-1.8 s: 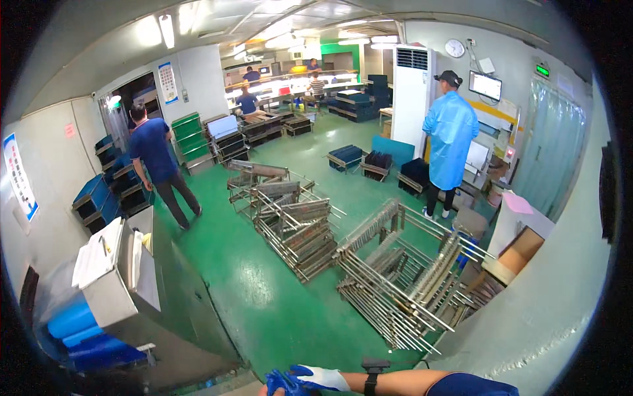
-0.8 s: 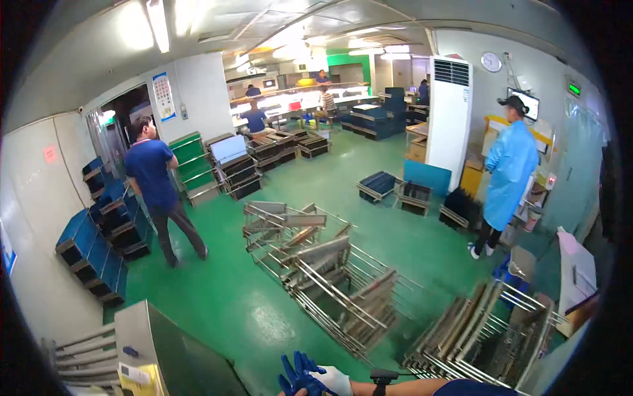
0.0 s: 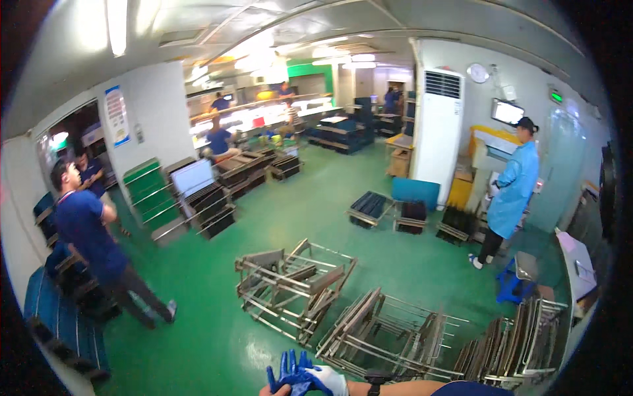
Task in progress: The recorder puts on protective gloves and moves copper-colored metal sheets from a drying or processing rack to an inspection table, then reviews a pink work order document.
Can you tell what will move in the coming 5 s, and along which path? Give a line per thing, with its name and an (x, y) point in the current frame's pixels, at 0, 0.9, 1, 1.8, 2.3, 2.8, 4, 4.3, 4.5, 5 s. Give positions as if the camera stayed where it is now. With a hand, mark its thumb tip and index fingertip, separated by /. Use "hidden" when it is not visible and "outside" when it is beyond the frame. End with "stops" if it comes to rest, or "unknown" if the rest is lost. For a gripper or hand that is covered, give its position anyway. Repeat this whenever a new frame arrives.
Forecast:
blue and white work glove: (292, 376) (233, 310) (241, 303) (199, 281) (201, 289) (179, 311) (127, 314) (121, 293) (126, 286) (136, 257)
left hand: (287, 385)/(291, 382) (228, 317)/(233, 319) (232, 307)/(238, 310) (187, 279)/(194, 282) (194, 287)/(199, 289) (176, 310)/(178, 309) (124, 317)/(125, 318) (120, 293)/(121, 294) (123, 286)/(124, 288) (133, 256)/(135, 258)
right hand: (305, 377)/(298, 370) (242, 317)/(237, 310) (247, 313)/(246, 301) (204, 284)/(204, 287) (207, 289)/(208, 291) (204, 296)/(204, 301) (142, 286)/(143, 291) (148, 272)/(148, 276) (150, 262)/(151, 267) (173, 252)/(172, 256)

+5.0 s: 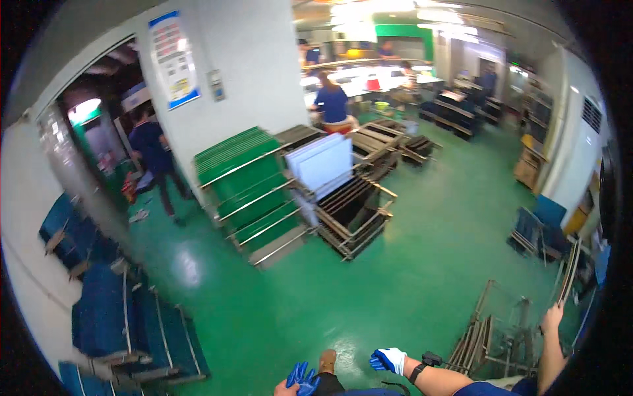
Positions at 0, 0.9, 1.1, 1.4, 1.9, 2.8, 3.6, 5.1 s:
blue and white work glove: (302, 381) (343, 301) (345, 296) (373, 289) (392, 267) (396, 238) (440, 208) (454, 155)
left hand: (299, 385)/(298, 379) (335, 299)/(339, 298) (342, 295)/(344, 293) (368, 287)/(368, 287) (389, 264)/(388, 265) (394, 235)/(392, 237) (439, 209)/(436, 212) (455, 156)/(456, 158)
right hand: (377, 352)/(372, 357) (422, 326)/(415, 327) (423, 317)/(417, 320) (431, 302)/(426, 305) (442, 338)/(440, 339) (451, 298)/(447, 300) (487, 259)/(484, 261) (486, 191)/(485, 195)

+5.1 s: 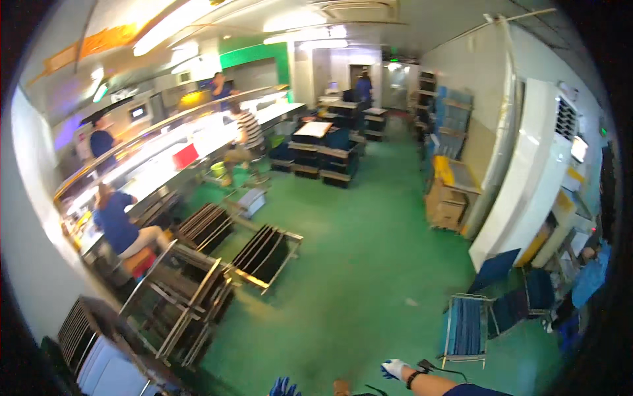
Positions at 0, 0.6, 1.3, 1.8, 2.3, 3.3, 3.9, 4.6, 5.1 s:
blue and white work glove: (284, 388) (292, 350) hidden hidden (321, 348) (374, 328) (361, 313) (355, 306) (355, 306)
left hand: outside/(290, 393) (288, 365)/(290, 363) unknown
right hand: (383, 364)/(382, 369) (393, 369)/(393, 374) (384, 379)/(384, 382) (387, 384)/(384, 388) (403, 371)/(399, 375) outside (413, 375)/(407, 378) (417, 361)/(412, 363) (416, 366)/(410, 371)

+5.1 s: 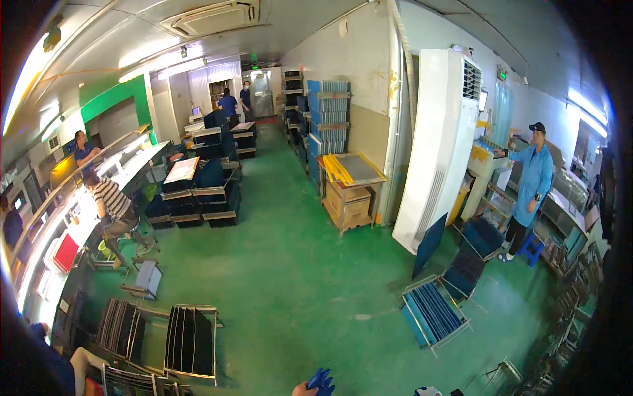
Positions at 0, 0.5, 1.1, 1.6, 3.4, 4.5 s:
blue and white work glove: (320, 382) (323, 388) outside outside (315, 393) (310, 395)
left hand: (318, 389)/(316, 385) (319, 393)/(322, 389) outside outside outside/(318, 392) outside/(310, 389)
right hand: (418, 390)/(414, 395) (415, 392)/outside (374, 365)/(374, 368) (320, 384)/(321, 384) (406, 389)/(401, 391) (395, 387)/(390, 389)

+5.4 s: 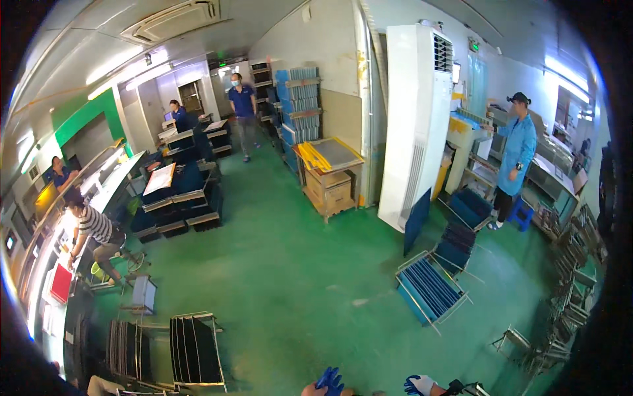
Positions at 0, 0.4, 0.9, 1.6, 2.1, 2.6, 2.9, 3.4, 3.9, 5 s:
blue and white work glove: (329, 382) (330, 377) (365, 384) (474, 389) (507, 375) (529, 388) (555, 357) hidden hidden hidden
left hand: (327, 389)/(328, 381) (327, 379)/(321, 374) (363, 383)/(364, 377) (475, 387)/(471, 380) (510, 377)/(500, 375) (531, 384)/(526, 380) unknown
right hand: (410, 380)/(406, 381) (412, 387)/(408, 388) (428, 377)/(418, 376) outside/(496, 387) (520, 391)/(525, 373) unknown

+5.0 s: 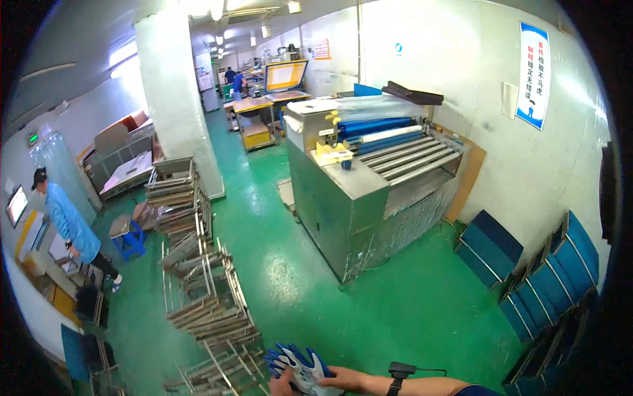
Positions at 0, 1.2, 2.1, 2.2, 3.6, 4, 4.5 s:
blue and white work glove: (295, 368) (221, 209) (222, 150) (224, 150) (227, 119) (217, 119) (199, 124)
blue and white work glove: (307, 374) (226, 211) (223, 151) (224, 150) (227, 119) (217, 119) (198, 124)
left hand: (293, 373)/(294, 366) (221, 215)/(227, 216) (220, 157)/(220, 155) (220, 156)/(220, 154) (225, 123)/(226, 124) (215, 121)/(216, 122) (199, 124)/(200, 125)
right hand: (319, 379)/(320, 371) (230, 208)/(230, 215) (223, 149)/(223, 155) (223, 149)/(224, 154) (226, 116)/(225, 117) (216, 117)/(216, 119) (200, 122)/(200, 124)

